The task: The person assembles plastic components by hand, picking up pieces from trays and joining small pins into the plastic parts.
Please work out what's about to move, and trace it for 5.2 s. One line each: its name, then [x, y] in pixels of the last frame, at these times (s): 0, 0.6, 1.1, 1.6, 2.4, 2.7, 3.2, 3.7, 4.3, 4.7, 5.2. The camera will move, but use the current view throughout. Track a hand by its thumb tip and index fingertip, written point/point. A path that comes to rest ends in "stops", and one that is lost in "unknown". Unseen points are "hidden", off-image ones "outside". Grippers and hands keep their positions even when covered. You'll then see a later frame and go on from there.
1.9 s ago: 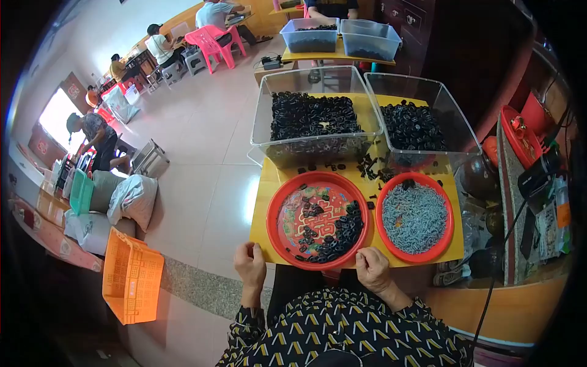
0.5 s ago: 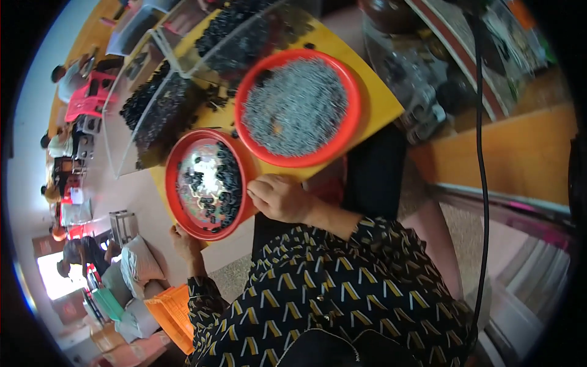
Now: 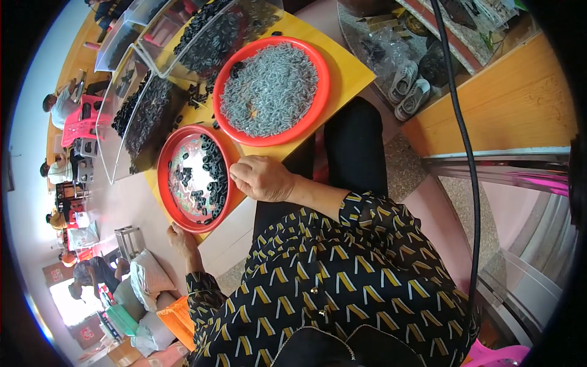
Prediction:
small black plastic insert: hidden hidden hidden hidden hidden hidden hidden [196, 196] [198, 198] [202, 198] [211, 188]
small metal pin: hidden hidden hidden hidden hidden hidden hidden hidden hidden [200, 201] [209, 190]
left hand: [173, 222]/[175, 224] [179, 220]/[178, 222] [185, 219]/[181, 221] [186, 221]/[181, 223] [181, 206]/[175, 202] [197, 195]/[196, 193] [185, 200]/[182, 198] [180, 208]/[182, 203] [192, 205]/[188, 198] [197, 204]/[193, 199] [197, 194]/[193, 185]
right hand: [237, 177]/[240, 175] [243, 169]/[241, 167] [247, 166]/[245, 163] [200, 182]/[193, 179] [210, 189]/[205, 188] [207, 189]/[205, 187] [209, 192]/[203, 187] [198, 196]/[195, 193] [201, 201]/[199, 196] [205, 201]/[204, 197] [214, 189]/[212, 185]

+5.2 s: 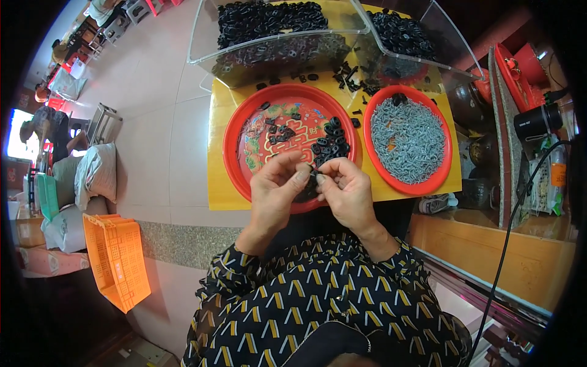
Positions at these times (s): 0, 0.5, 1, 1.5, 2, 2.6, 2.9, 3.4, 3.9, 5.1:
small black plastic insert: [316, 174] [347, 170] [345, 172] [347, 170] [326, 173] [326, 177] [324, 176] [325, 179] [318, 182] [313, 183]
black oval plastic shell: hidden hidden hidden hidden [314, 176] [316, 178] [313, 181] [303, 179] [304, 182] [309, 182]
small metal pin: [312, 173] [342, 168] [340, 169] [345, 169] hidden hidden hidden hidden hidden hidden
left hand: [303, 170]/[301, 156] [336, 122]/[334, 114] [335, 121]/[333, 117] [325, 141]/[322, 135] [309, 176]/[310, 171] [312, 185]/[311, 171] [318, 185]/[315, 174] [301, 184]/[306, 165] [303, 189]/[308, 171] [308, 185]/[313, 169]
right hand: [319, 178]/[320, 173] [350, 172]/[347, 167] [348, 172]/[344, 168] [353, 169]/[348, 165] [333, 171]/[327, 168] [334, 172]/[328, 167] [331, 174]/[326, 171] [326, 180]/[326, 176] [319, 184]/[319, 178] [315, 180]/[315, 176]

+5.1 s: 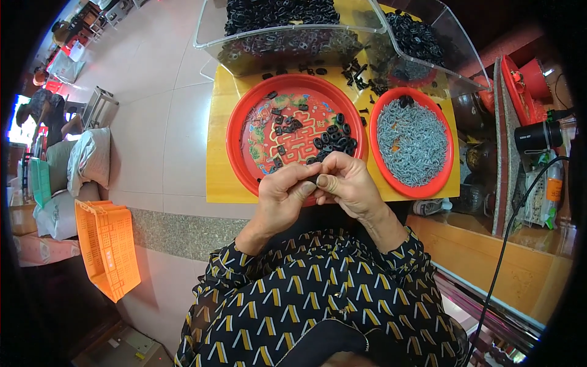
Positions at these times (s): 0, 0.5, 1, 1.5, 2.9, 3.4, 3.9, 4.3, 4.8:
left hand: [311, 183]/[317, 166] [302, 178]/[306, 157] [267, 178]/[263, 161] [250, 175]/[245, 160] [260, 125]/[263, 119] [263, 132]/[265, 123] [272, 140]/[272, 134] [281, 146]/[283, 142] [283, 152]/[285, 154]
right hand: [319, 178]/[319, 174] [321, 170]/[315, 172] [415, 55]/[405, 57] [319, 148]/[317, 141] [286, 184]/[285, 177] [290, 185]/[286, 179] [312, 153]/[310, 147] [306, 151]/[301, 148] [291, 154]/[292, 156]

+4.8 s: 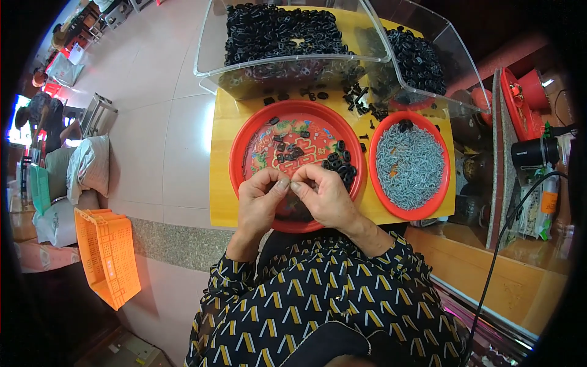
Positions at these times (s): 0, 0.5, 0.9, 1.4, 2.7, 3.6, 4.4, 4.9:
small black plastic insert: hidden hidden [320, 190] [324, 195] [342, 196] [328, 195] stops
small metal pin: hidden hidden [313, 188] [319, 195] [336, 195] [326, 192] hidden hidden
left hand: [287, 181]/[289, 183] [275, 173]/[278, 173] [305, 185]/[306, 184] [314, 196]/[315, 194] [316, 181]/[316, 176] [323, 202]/[328, 184] [314, 200]/[314, 183] [317, 205]/[319, 188]
right hand: [294, 183]/[295, 184] [298, 172]/[297, 169] [325, 191]/[322, 183] [328, 198]/[328, 190] [342, 198]/[342, 193] [334, 193]/[331, 188] [331, 198]/[334, 192] [330, 201]/[334, 196]

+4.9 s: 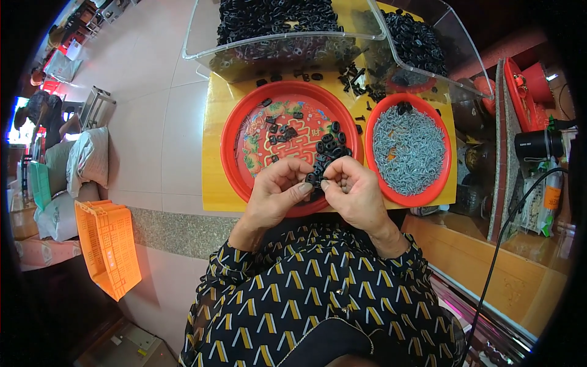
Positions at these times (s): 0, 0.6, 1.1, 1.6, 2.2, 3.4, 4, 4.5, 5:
small black plastic insert: [322, 181] [319, 183] [320, 181] [322, 181] [327, 193] [323, 191] hidden hidden hidden
black oval plastic shell: [311, 180] [315, 182] [317, 180] [318, 180] [323, 193] [320, 190] hidden hidden hidden
left hand: [308, 187]/[310, 169] [311, 188]/[314, 173] [315, 187]/[317, 173] [317, 185]/[318, 171] [319, 197]/[322, 183] [315, 196]/[321, 179] [317, 203]/[316, 178] [210, 330]/outside [229, 153]/[222, 132]
right hand: [323, 183]/[327, 178] [323, 183]/[322, 176] [325, 183]/[325, 174] [327, 180]/[324, 178] [331, 192]/[328, 187] [332, 185]/[325, 183] [340, 184]/[339, 185] [343, 161]/[339, 159] [362, 190]/[359, 190]

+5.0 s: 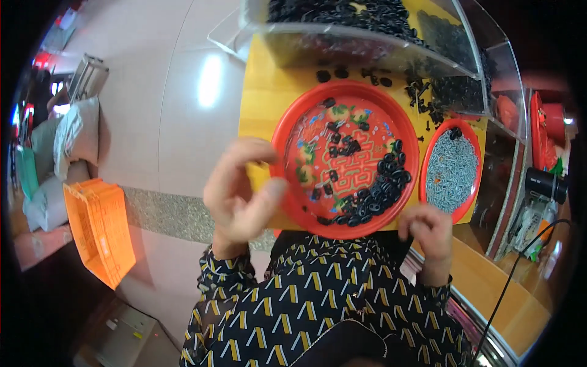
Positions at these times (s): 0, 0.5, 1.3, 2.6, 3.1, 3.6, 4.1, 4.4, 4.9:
small black plastic insert: hidden hidden hidden hidden [383, 198] [388, 206] [380, 214] stops
left hand: [279, 184]/[268, 152] [277, 169]/[246, 139] [259, 136]/[242, 140] [315, 168]/[318, 163] [318, 160]/[316, 155] [362, 200]/[364, 197] [370, 209]/[372, 208] [371, 212]/[370, 210] [370, 212]/[371, 213]
right hand: [409, 221]/[406, 219] [402, 192]/[400, 191] [398, 237]/[401, 237] [341, 166]/[342, 157] [384, 200]/[384, 197] [393, 207]/[389, 200] [382, 218]/[384, 212] [377, 219]/[381, 213] [375, 217]/[376, 213]

